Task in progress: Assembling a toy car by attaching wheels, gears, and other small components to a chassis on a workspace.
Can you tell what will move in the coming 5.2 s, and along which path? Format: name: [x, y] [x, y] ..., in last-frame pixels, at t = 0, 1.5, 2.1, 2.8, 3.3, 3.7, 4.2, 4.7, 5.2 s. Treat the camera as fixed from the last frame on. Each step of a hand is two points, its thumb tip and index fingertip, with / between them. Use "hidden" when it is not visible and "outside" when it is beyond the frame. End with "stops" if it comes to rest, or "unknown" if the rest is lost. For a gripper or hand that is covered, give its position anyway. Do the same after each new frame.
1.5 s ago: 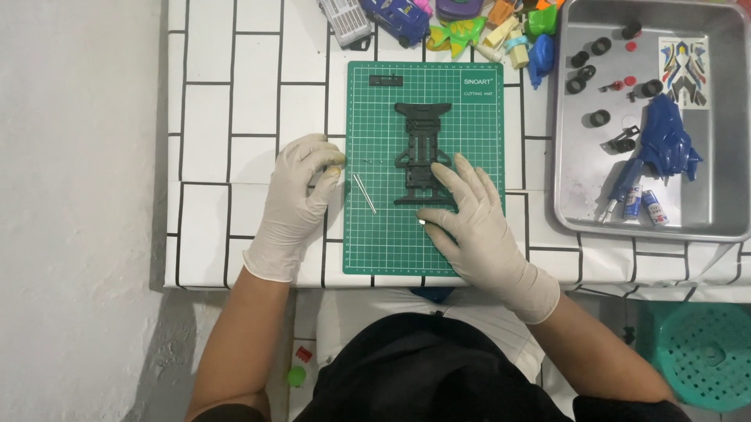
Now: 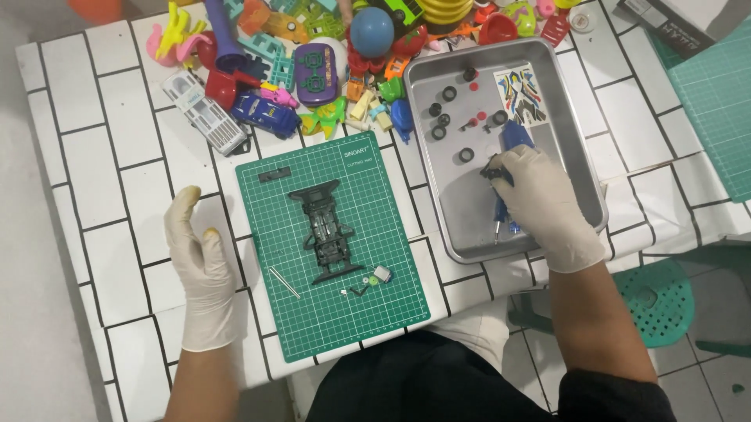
black wheel hub: [495, 171] hidden [361, 140] stops
black wheel hub: [444, 120] [448, 112] [412, 119] [367, 127] [370, 148] [362, 161] [359, 160] hidden hidden
left hand: [210, 232]/[194, 191] [225, 203]/[223, 187] [220, 203]/[223, 190] stops
right hand: [497, 180]/[493, 164] [452, 124]/[449, 109] [362, 139]/[350, 135] [367, 139]/[356, 135] [377, 159]/[359, 139] [374, 164]/[363, 146] [368, 159]/[361, 151] [359, 161]/[346, 152] [362, 156]/[350, 150]

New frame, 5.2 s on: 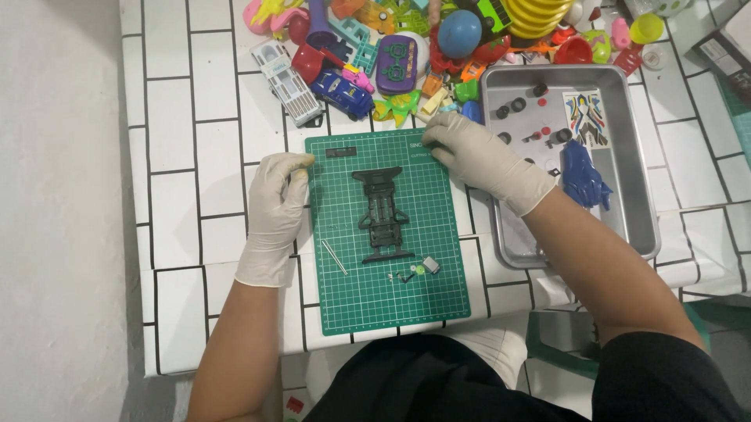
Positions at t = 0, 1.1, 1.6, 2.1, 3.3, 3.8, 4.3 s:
black wheel hub: [502, 111] [502, 111] [536, 89] hidden [415, 132] [419, 142] [415, 140]
black wheel hub: [540, 89] [540, 89] [540, 89] [545, 88] [453, 120] [452, 127] [451, 134]
left hand: [302, 171]/[310, 160] [298, 166]/[309, 157] [299, 166]/[309, 157] [299, 167]/[311, 158] [425, 142]/[428, 114] [417, 149]/[417, 137] [381, 148]/[371, 125]
right hand: [434, 150]/[422, 143] [532, 91]/[517, 91] [540, 96]/[532, 86] [544, 92]/[545, 94] [436, 138]/[446, 116] [470, 130]/[460, 135] [450, 145]/[446, 123]

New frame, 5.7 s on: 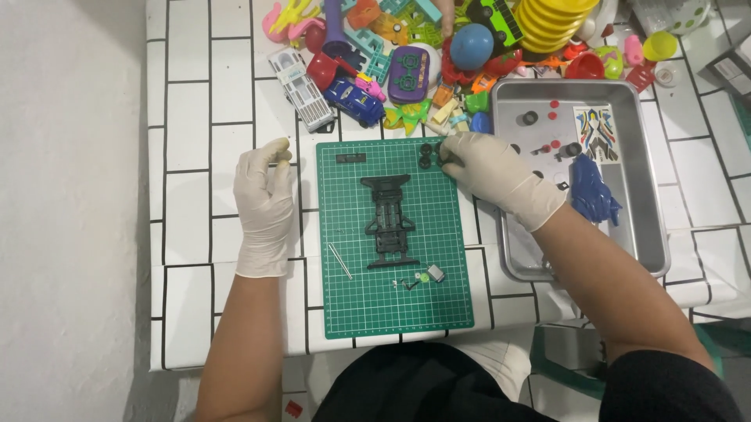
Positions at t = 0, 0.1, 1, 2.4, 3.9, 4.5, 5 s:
left hand: [285, 163]/[287, 142] [288, 165]/[287, 143] [290, 164]/[289, 144] [289, 166]/[291, 148] [288, 165]/[291, 148] [295, 162]/[298, 146] [483, 165]/[482, 157]
right hand: [448, 168]/[445, 158] [450, 166]/[447, 156] [443, 166]/[434, 137] [429, 169]/[423, 150] [443, 168]/[430, 144] [563, 115]/[549, 108] [536, 121]/[524, 112]

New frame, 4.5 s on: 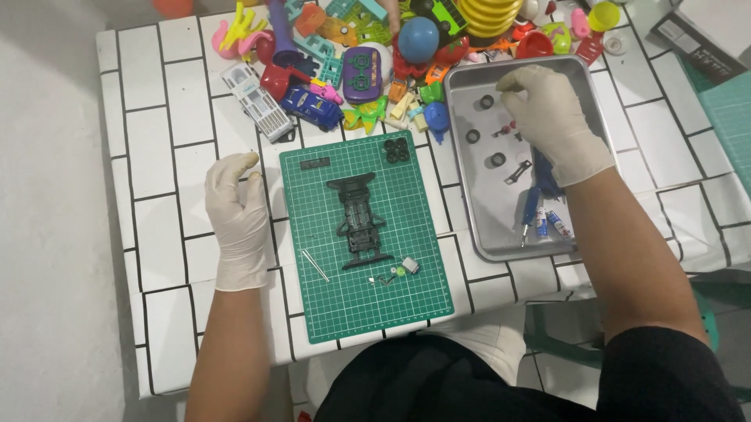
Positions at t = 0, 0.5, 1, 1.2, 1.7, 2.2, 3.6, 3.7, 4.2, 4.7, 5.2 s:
black rubber tire: [486, 102] [489, 103] [546, 138] [540, 138] [385, 141] [375, 138] hidden hidden [380, 145] stops
black rubber tire: [472, 136] [472, 136] [418, 136] [396, 136] [339, 137] [347, 149] hidden hidden [383, 159] stops
black rubber tire: [496, 159] [496, 159] [496, 159] [496, 159] [496, 159] [496, 159] [496, 159] [496, 159] [550, 121] [477, 129] [382, 139]
black rubber tire: [534, 125] [534, 125] [534, 125] [534, 125] [534, 125] [534, 125] [534, 125] [534, 125] [536, 121] [539, 116] [392, 138]
left hand: [252, 173]/[254, 157] [437, 153]/[437, 145] [476, 127]/[476, 126] [472, 127]/[477, 120] [338, 151]/[341, 133] [346, 160]/[349, 142] [392, 165]/[385, 137] [388, 164]/[386, 137] [378, 153]/[371, 126] [380, 154]/[373, 129] [390, 149]/[386, 125]
right hand: [513, 95]/[500, 90] [493, 104]/[481, 96] [548, 150]/[537, 129] [542, 149]/[533, 127] [390, 150]/[377, 139] [383, 147]/[371, 133] [540, 150]/[532, 138] [530, 153]/[521, 140] [547, 130]/[543, 113] [536, 129]/[531, 111] [384, 156]/[372, 125]

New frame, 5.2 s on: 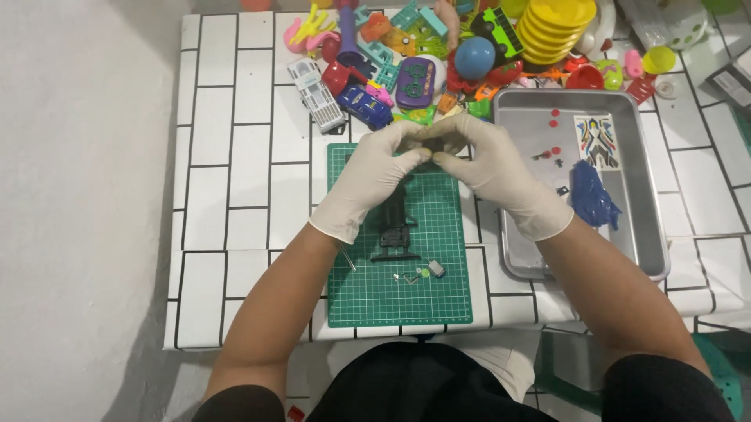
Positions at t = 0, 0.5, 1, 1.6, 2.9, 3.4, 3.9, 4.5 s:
black rubber tire: [429, 144] [403, 141] [402, 149] [407, 151] stops
black rubber tire: [439, 144] [451, 147] [457, 165] [454, 167] hidden [408, 167] [409, 166] hidden
left hand: [436, 154]/[436, 131] [401, 151]/[409, 136] [398, 156]/[397, 148] [405, 157]/[404, 150] [401, 166]/[401, 145] [404, 163]/[403, 147] [406, 162]/[405, 147] [427, 168]/[416, 135]
right hand: [429, 160]/[423, 130] [450, 159]/[446, 135] [458, 175]/[452, 153] [460, 176]/[449, 157] [493, 220]/[487, 197] [500, 225]/[498, 205] stops

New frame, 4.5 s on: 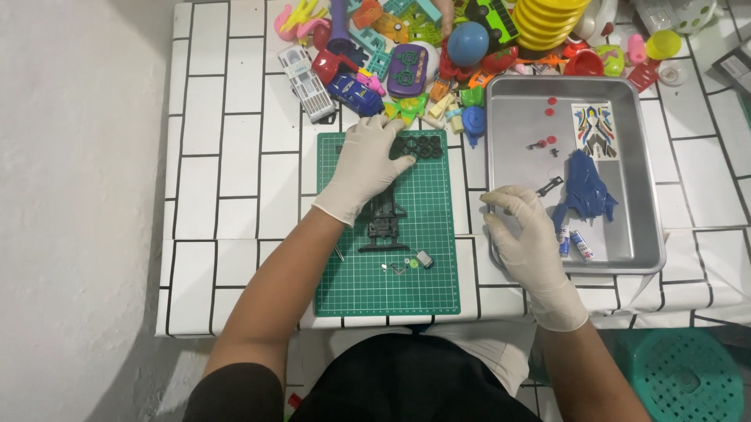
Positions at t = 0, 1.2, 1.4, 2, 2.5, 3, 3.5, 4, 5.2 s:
tiny black plastic piece: [554, 151] [554, 151] [554, 151] [554, 151] [554, 151] [554, 151] [556, 149] [557, 148] [405, 154]
left hand: [414, 159]/[404, 125] [397, 156]/[399, 132] [397, 156]/[400, 135] [398, 151]/[400, 134] [399, 149]/[382, 106] [319, 201]/[298, 139] [319, 182]/[318, 146] [319, 176]/[319, 147] [322, 170]/[320, 149]
right hand: [487, 216]/[484, 197] [488, 216]/[484, 196] [487, 215]/[483, 196] [487, 217]/[485, 197] [489, 212]/[504, 218] [490, 209]/[506, 212] [544, 142]/[533, 132] [559, 147]/[557, 140] [364, 156]/[362, 155]

